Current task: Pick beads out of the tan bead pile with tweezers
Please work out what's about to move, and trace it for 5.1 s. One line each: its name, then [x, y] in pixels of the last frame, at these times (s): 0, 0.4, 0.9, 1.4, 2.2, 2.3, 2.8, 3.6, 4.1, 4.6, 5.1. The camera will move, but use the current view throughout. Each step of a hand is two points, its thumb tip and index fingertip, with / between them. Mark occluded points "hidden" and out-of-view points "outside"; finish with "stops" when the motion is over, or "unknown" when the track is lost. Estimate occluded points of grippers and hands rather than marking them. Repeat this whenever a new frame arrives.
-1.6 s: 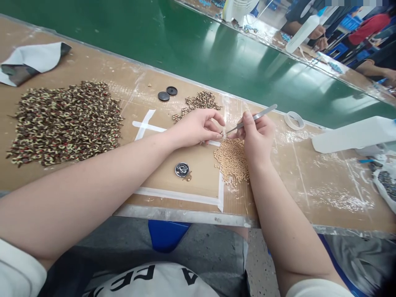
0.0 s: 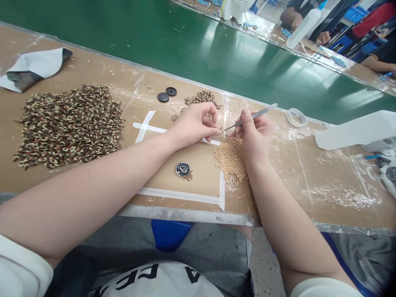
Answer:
metal tweezers: [251, 118] [256, 116] [272, 133] [266, 133] [265, 126] [265, 125] [272, 116] [261, 116] [257, 115] stops
left hand: [222, 134]/[214, 122] [220, 134]/[215, 126] [208, 129]/[211, 125] [216, 126]/[215, 120] [218, 126]/[216, 125] [218, 126]/[216, 125] [230, 120]/[230, 137] [226, 115]/[215, 131] [229, 112]/[209, 132] [227, 116]/[214, 134] [227, 116]/[218, 132]
right hand: [245, 108]/[238, 125] [253, 105]/[244, 120] [265, 130]/[270, 140] [260, 136]/[264, 143] [259, 129]/[260, 137] [259, 130]/[260, 137] [266, 109]/[252, 119] [260, 108]/[246, 119] [255, 107]/[239, 116] [254, 108]/[239, 118] [253, 109]/[240, 120]

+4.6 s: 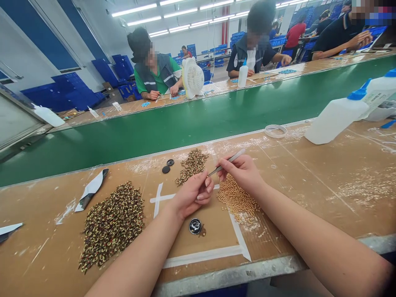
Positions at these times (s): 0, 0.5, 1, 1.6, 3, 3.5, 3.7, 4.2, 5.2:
metal tweezers: [226, 163] [227, 163] [232, 168] [230, 174] [226, 172] [211, 201] [207, 206] [205, 211] [231, 160]
small brown and cream piece: hidden hidden hidden hidden hidden [195, 159] [203, 161] [206, 165] [213, 170]
left hand: [209, 170]/[207, 185] [209, 170]/[209, 183] [208, 170]/[210, 180] [208, 170]/[210, 180] [130, 187]/[127, 186] [192, 162]/[189, 162] [203, 166]/[204, 159] [206, 165]/[204, 164] [214, 172]/[211, 169]
right hand: [220, 161]/[217, 169] [219, 161]/[219, 169] [221, 170]/[219, 175] [218, 176]/[214, 179] [216, 173]/[219, 186] [202, 206]/[209, 215] [198, 215]/[207, 223] [196, 220]/[202, 226] [226, 155]/[224, 162]

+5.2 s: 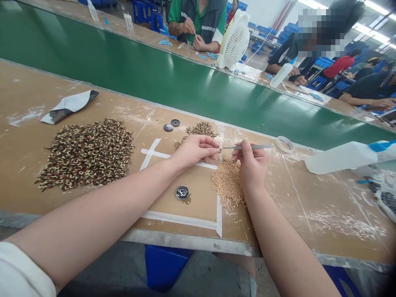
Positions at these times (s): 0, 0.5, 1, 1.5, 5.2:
metal tweezers: [246, 148] [245, 148] [245, 148] [247, 146] [254, 143]
left hand: [222, 151]/[218, 148] [221, 151]/[217, 148] [221, 152]/[217, 149] [212, 154]/[212, 154] [218, 136]/[210, 138]
right hand: [246, 141]/[237, 147] [242, 141]/[235, 147] [241, 141]/[234, 148] [246, 139]/[235, 147] [254, 141]/[245, 143]

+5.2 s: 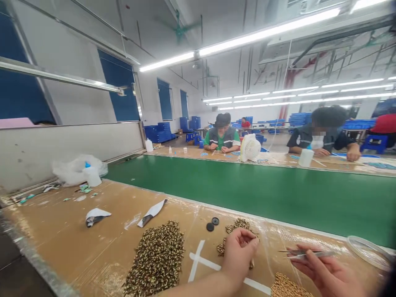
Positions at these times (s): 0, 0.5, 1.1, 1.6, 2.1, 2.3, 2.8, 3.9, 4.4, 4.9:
metal tweezers: [306, 253] [296, 279] outside outside [292, 280] [312, 260] [307, 261] [306, 263] [306, 266] [306, 269]
small brown and cream piece: hidden [276, 249] [271, 243] [270, 243] [264, 238] [273, 251] [275, 250] [273, 251] [274, 252] [275, 254]
left hand: [260, 241]/[253, 241] [274, 250]/[272, 246] [269, 244]/[270, 242] [267, 242]/[268, 240] [264, 241]/[264, 235] [267, 248]/[274, 252] [275, 247]/[275, 258] [275, 249]/[274, 263] stops
right hand: [303, 252]/[297, 251] [285, 280]/[284, 279] outside outside [285, 283]/[285, 280] [305, 256]/[305, 257] [296, 258]/[297, 257] [294, 261]/[293, 257] [293, 264]/[292, 259] [294, 270]/[290, 262]

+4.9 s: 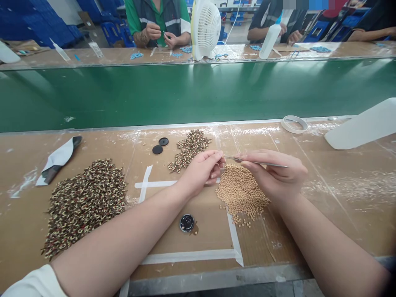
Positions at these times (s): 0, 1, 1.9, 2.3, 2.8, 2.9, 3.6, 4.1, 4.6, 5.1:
metal tweezers: [256, 162] [255, 159] [256, 151] [253, 147] [253, 150] [255, 150] [254, 150] [253, 151] [255, 150] [218, 212]
left hand: [224, 152]/[223, 163] [222, 151]/[221, 162] [223, 151]/[224, 162] [223, 154]/[226, 163] [224, 153]/[224, 163] [224, 153]/[224, 163] [225, 154]/[224, 163] [225, 154]/[223, 164] [224, 152]/[222, 162] [230, 157]/[236, 154]
right hand: [242, 165]/[241, 161] [242, 161]/[240, 156] [248, 151]/[246, 150] [253, 142]/[249, 145] [248, 148]/[246, 148] [249, 148]/[248, 147] [248, 148]/[247, 147] [248, 148]/[247, 148] [249, 148]/[249, 148] [208, 217]/[203, 218]

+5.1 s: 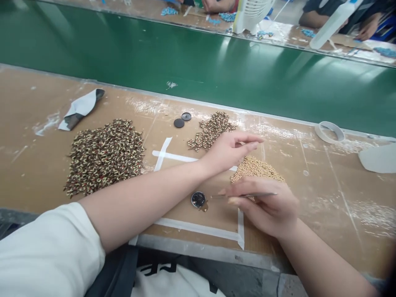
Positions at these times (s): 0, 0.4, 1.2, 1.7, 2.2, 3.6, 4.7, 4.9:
metal tweezers: [244, 195] [224, 198] [244, 187] [300, 139] [286, 142] [290, 141] [292, 141] [293, 141]
small brown and cream piece: [261, 142] [262, 146] [259, 150] [257, 153] stops
left hand: [260, 145]/[266, 144] [257, 151]/[270, 149] [252, 153]/[261, 158] [259, 157]/[257, 152] [257, 157]/[255, 145] [259, 158]/[251, 148] [258, 156]/[246, 147] [256, 156]/[242, 147]
right hand: [230, 197]/[228, 197] [212, 205]/[206, 204] [231, 189]/[228, 188] [310, 131]/[299, 139] [292, 131]/[283, 140] [295, 132]/[283, 141] [291, 134]/[283, 143] [291, 135]/[283, 142]

